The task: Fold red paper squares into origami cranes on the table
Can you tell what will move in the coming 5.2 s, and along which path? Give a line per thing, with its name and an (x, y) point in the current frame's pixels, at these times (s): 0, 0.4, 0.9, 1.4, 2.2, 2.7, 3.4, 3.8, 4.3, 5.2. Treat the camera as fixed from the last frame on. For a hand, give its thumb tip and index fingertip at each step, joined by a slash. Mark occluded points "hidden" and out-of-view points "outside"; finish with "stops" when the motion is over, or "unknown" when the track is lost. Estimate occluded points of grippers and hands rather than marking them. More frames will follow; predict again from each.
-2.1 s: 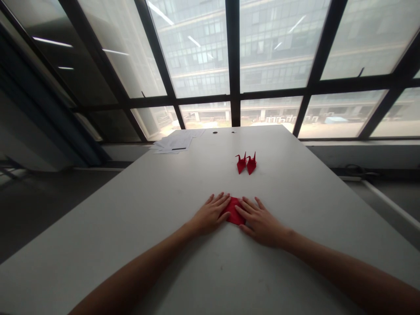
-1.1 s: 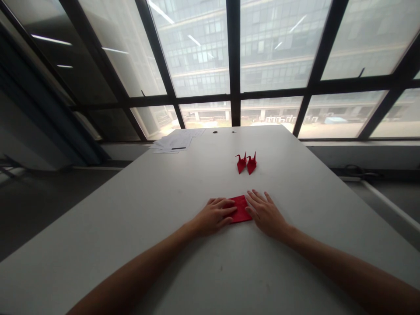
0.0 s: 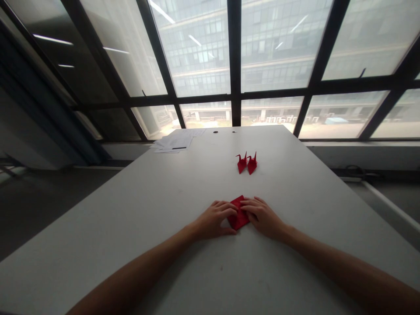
left hand: (237, 235)/(239, 218) (235, 222)/(237, 221) (230, 215)/(238, 214) (238, 235)/(249, 215) (237, 233)/(245, 212) (233, 216)/(240, 206) (232, 214)/(232, 220) (228, 217)/(238, 209) (230, 217)/(238, 213) (232, 222)/(244, 218)
right hand: (248, 212)/(239, 211) (243, 221)/(241, 221) (247, 214)/(242, 216) (247, 213)/(243, 216) (247, 215)/(240, 204) (245, 215)/(244, 208) (248, 213)/(245, 212) (250, 213)/(243, 209) (254, 209)/(245, 205) (248, 210)/(245, 207)

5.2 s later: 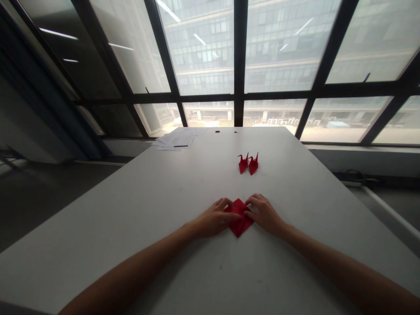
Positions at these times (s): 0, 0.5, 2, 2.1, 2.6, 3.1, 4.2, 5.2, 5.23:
left hand: (232, 222)/(244, 218) (234, 225)/(241, 228) (235, 237)/(247, 239) (237, 241)/(246, 240) (237, 242)/(248, 241) (237, 239)/(237, 227) (231, 230)/(233, 223) (228, 213)/(230, 215) (228, 213)/(231, 214)
right hand: (248, 210)/(245, 207) (247, 215)/(240, 215) (244, 223)/(239, 215) (245, 219)/(238, 215) (251, 198)/(244, 205) (252, 217)/(238, 205) (246, 222)/(243, 220) (247, 216)/(244, 217) (248, 215)/(245, 217)

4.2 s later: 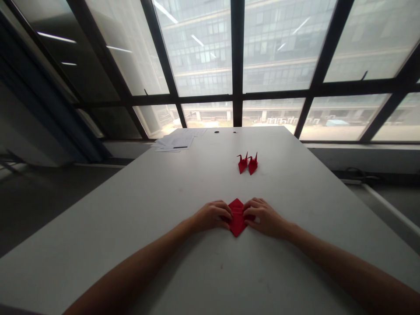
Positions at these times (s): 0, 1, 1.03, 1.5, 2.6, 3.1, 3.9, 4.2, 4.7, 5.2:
red folded origami paper: (237, 217) (237, 217) (237, 217) (237, 218) (238, 219) (238, 220) (243, 221) (244, 222) (243, 220) (244, 224)
left hand: (231, 230)/(233, 222) (228, 213)/(231, 214) (228, 213)/(231, 213) (231, 213)/(233, 214) (230, 207)/(235, 204) (230, 204)/(234, 200) (235, 215)/(239, 215) (236, 220)/(245, 214) (237, 222)/(245, 213) (234, 218)/(241, 214)
right hand: (246, 222)/(243, 220) (247, 216)/(245, 217) (248, 214)/(245, 216) (249, 210)/(247, 214) (247, 206)/(242, 207) (245, 209)/(241, 202) (248, 206)/(242, 193) (245, 209)/(243, 210) (247, 217)/(240, 200) (246, 216)/(242, 214)

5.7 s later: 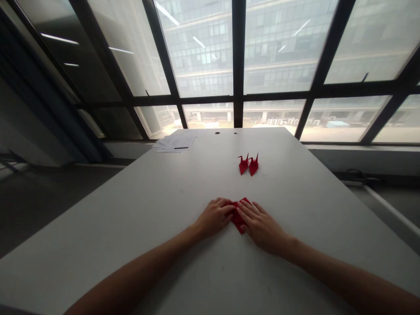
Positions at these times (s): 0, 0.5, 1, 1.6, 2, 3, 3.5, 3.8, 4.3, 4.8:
left hand: (232, 215)/(237, 210) (233, 242)/(240, 213) (227, 223)/(239, 209) (234, 229)/(239, 205) (234, 230)/(240, 206) (231, 226)/(230, 203) (233, 224)/(241, 208) (233, 225)/(240, 208) (235, 227)/(242, 209) (235, 232)/(243, 210)
right hand: (244, 224)/(235, 209) (241, 236)/(234, 210) (241, 236)/(235, 210) (242, 226)/(236, 206) (240, 225)/(235, 205) (239, 228)/(234, 208) (241, 226)/(235, 205) (251, 206)/(247, 197) (255, 203)/(254, 198) (250, 215)/(243, 211)

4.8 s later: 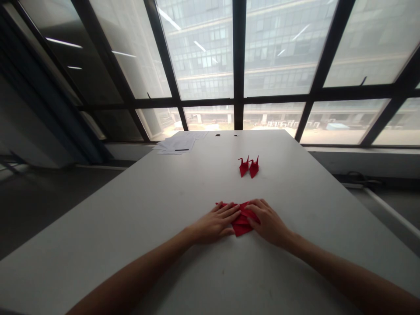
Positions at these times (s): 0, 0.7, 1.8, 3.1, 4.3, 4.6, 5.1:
left hand: (236, 234)/(244, 212) (235, 229)/(242, 210) (233, 222)/(236, 222) (233, 235)/(244, 228) (233, 222)/(237, 216) (234, 231)/(238, 215) (234, 231)/(237, 214)
right hand: (251, 217)/(244, 213) (244, 226)/(237, 220) (242, 234)/(235, 218) (252, 212)/(253, 201) (242, 226)/(238, 222) (244, 221)/(240, 219) (247, 219)/(240, 216)

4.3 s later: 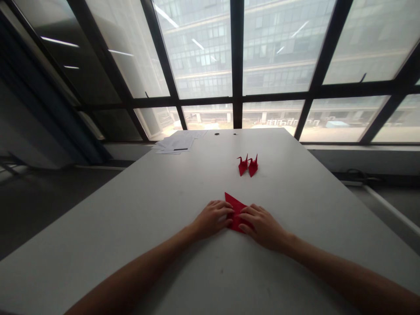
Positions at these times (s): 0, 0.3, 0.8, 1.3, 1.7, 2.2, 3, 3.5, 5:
left hand: (232, 221)/(236, 215) (233, 230)/(237, 214) (233, 230)/(236, 213) (232, 228)/(235, 216) (231, 227)/(232, 217) (230, 221)/(236, 210) (228, 218)/(234, 213) (228, 212)/(234, 211) (230, 210)/(234, 208)
right hand: (241, 225)/(237, 221) (243, 220)/(239, 218) (247, 218)/(239, 215) (250, 225)/(241, 216) (249, 227)/(242, 216) (249, 220)/(244, 218) (252, 218)/(243, 215) (251, 212)/(243, 213) (245, 210)/(246, 216)

